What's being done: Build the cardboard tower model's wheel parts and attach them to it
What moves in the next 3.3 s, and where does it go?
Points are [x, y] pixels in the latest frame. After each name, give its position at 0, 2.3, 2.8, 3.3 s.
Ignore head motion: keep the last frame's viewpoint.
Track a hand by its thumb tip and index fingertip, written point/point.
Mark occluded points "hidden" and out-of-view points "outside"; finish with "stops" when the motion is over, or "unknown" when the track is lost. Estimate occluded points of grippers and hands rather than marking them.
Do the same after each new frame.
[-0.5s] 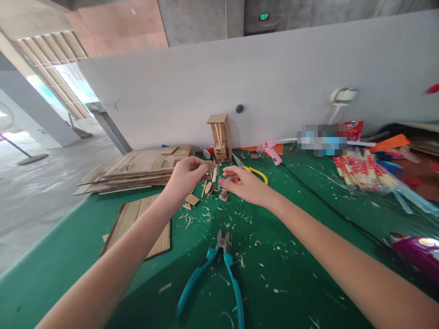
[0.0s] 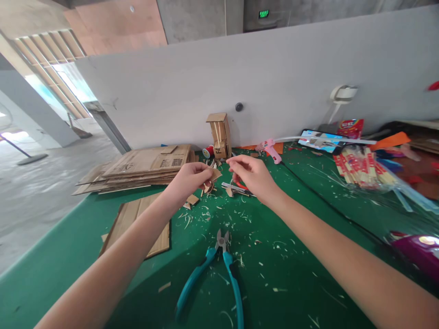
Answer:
teal-handled cutting pliers: [219, 258] [206, 252] [147, 216] [144, 215]
left hand: [214, 174]/[214, 179] [186, 255]/[195, 244] [150, 207]/[153, 202] [195, 246]/[182, 222]

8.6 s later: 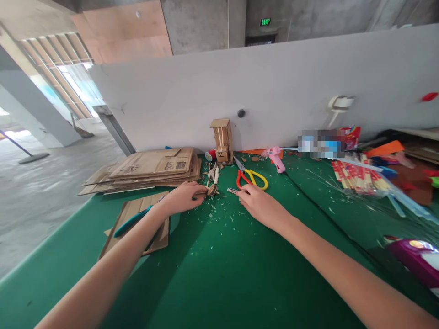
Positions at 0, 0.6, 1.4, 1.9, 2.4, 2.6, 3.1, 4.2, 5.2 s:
teal-handled cutting pliers: [139, 218] [139, 218] [139, 218] [148, 231] [145, 226] stops
flat cardboard sheet: [137, 227] [137, 227] [137, 227] [130, 256] [131, 248] stops
left hand: [203, 198]/[209, 192] [196, 189]/[201, 185] [177, 198]/[179, 197] [167, 198]/[166, 198] [150, 192]/[145, 188] [167, 188]/[159, 183] [208, 186]/[212, 182] [208, 184]/[211, 177] [223, 203]/[214, 186]
right hand: [244, 200]/[236, 197] [244, 203]/[237, 200] [243, 205]/[238, 201] [243, 205]/[238, 202] [243, 205]/[239, 201] [242, 203]/[238, 198] [242, 204]/[239, 201] [221, 200]/[219, 196] [227, 187]/[228, 185]

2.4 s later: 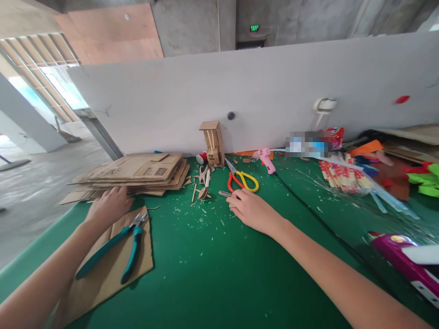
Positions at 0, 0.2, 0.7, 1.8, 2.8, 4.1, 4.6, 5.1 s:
left hand: [135, 199]/[130, 195] [153, 194]/[145, 189] [196, 190]/[202, 186] [198, 188]/[201, 181] [212, 208]/[203, 190] [365, 304]/[320, 240] unknown
right hand: [232, 208]/[228, 205] [231, 207]/[227, 202] [230, 208]/[228, 205] [209, 205]/[208, 200] [217, 190]/[218, 188] [274, 202]/[277, 204] [265, 198]/[269, 200] [269, 190]/[272, 194]

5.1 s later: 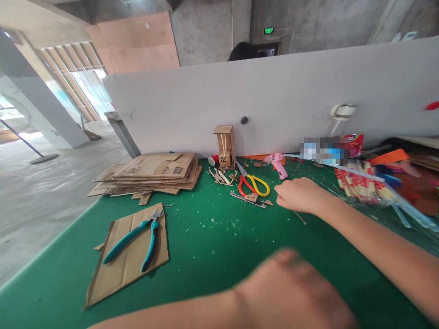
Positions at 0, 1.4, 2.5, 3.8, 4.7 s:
small cardboard wheel piece: [252, 197] [243, 195] [240, 193] hidden hidden
short wooden stick: hidden hidden hidden [225, 184] [230, 195]
left hand: [328, 322]/[320, 310] [237, 201]/[240, 194] [224, 195]/[227, 181] [229, 190]/[227, 188] [224, 194]/[228, 189]
right hand: [283, 195]/[285, 199] [244, 200]/[243, 191] [240, 200]/[236, 190] [242, 199]/[240, 195] [238, 199]/[229, 199]

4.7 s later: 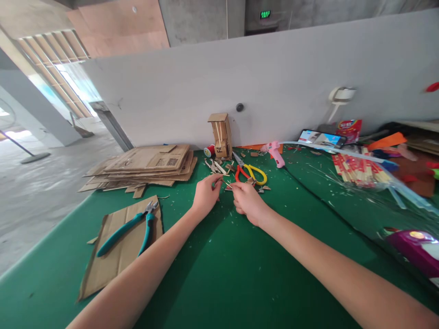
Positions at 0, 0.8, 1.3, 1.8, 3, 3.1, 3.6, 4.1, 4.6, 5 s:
small cardboard wheel piece: hidden hidden hidden hidden [232, 176] [234, 175] [230, 178] [229, 182] [232, 190] [231, 183]
short wooden stick: [226, 183] [228, 183] [228, 181] [228, 181] [224, 173] [226, 171] [227, 175] hidden hidden hidden
left hand: [220, 182]/[224, 177] [219, 183]/[224, 179] [222, 182]/[226, 178] [222, 181]/[227, 176] [230, 175]/[224, 164] [232, 174]/[226, 165] [231, 181]/[231, 177] [229, 180]/[231, 181] [230, 192]/[232, 195] [229, 182]/[229, 176]
right hand: [234, 187]/[225, 187] [233, 184]/[226, 190] [236, 190]/[233, 192] [232, 180]/[231, 191] [233, 171]/[234, 181] [233, 172]/[234, 181] [232, 182]/[229, 177] [230, 179]/[234, 180] [234, 192]/[233, 193] [229, 189]/[225, 182]

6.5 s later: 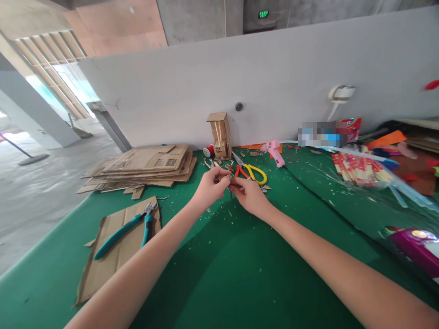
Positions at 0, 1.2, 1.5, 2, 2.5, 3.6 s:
small cardboard wheel piece: [232, 185] [232, 185] [224, 185] [227, 196] [228, 198] [219, 194]
short wooden stick: [228, 175] [229, 178] [230, 178] [235, 190] [235, 191] [245, 203]
left hand: [231, 177]/[231, 176] [244, 188]/[239, 188] [233, 187]/[232, 189] [231, 200]/[228, 202] [229, 203]/[229, 204] [225, 195]/[229, 193]
right hand: [231, 187]/[222, 186] [237, 178]/[234, 177] [232, 182]/[227, 179] [234, 194]/[231, 194] [232, 192]/[230, 197] [239, 203]/[239, 206]

